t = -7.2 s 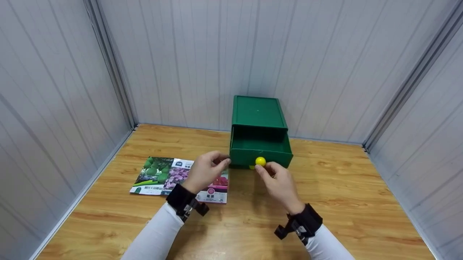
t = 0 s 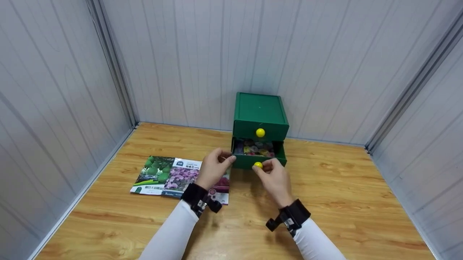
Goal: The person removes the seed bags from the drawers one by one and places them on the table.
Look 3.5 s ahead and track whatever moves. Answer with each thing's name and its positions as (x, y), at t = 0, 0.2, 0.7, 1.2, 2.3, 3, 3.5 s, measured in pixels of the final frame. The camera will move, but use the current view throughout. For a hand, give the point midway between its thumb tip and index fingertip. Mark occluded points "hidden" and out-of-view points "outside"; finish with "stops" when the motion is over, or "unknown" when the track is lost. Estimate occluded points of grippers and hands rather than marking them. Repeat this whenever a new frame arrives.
lower green drawer with yellow knob: (259, 155) (259, 156) (260, 158) (260, 160) (259, 164) stops
left hand: (231, 154) (231, 156) (231, 163) (231, 166) (231, 174) (230, 175) (231, 169)
right hand: (257, 165) (256, 167) (258, 172) (257, 177) (257, 185) (257, 186) (265, 173)

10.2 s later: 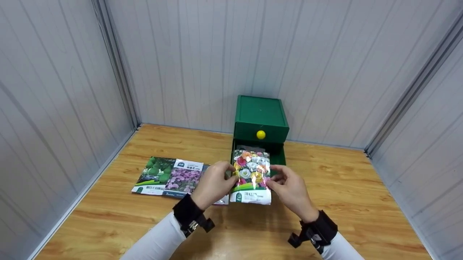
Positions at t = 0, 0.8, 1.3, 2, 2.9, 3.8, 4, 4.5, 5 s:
multicolored flower seed bag: (251, 177) (250, 186) (247, 198) (245, 212) (243, 224) (256, 214) (264, 211) (286, 202) (298, 196)
left hand: (235, 173) (233, 184) (230, 196) (230, 210) (228, 220) (246, 210) (255, 210) (274, 214) (288, 214)
right hand: (267, 173) (265, 187) (263, 198) (260, 211) (256, 219) (267, 208) (274, 203) (294, 196) (306, 193)

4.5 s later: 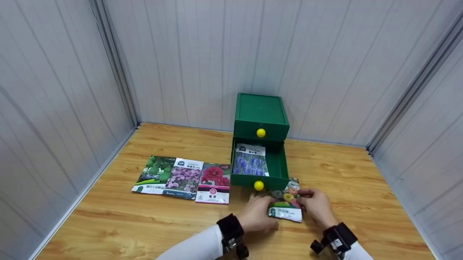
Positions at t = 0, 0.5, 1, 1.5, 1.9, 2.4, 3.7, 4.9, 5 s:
multicolored flower seed bag: (287, 201) (299, 194) (301, 191) (302, 189) (303, 188) (303, 186) (299, 192) stops
left hand: (275, 213) (288, 213) (292, 211) (295, 209) (296, 207) (297, 204) (290, 200) (256, 153) (255, 153)
right hand: (295, 194) (307, 191) (309, 188) (310, 186) (311, 187) (312, 186) (304, 172) (263, 152) (263, 152)

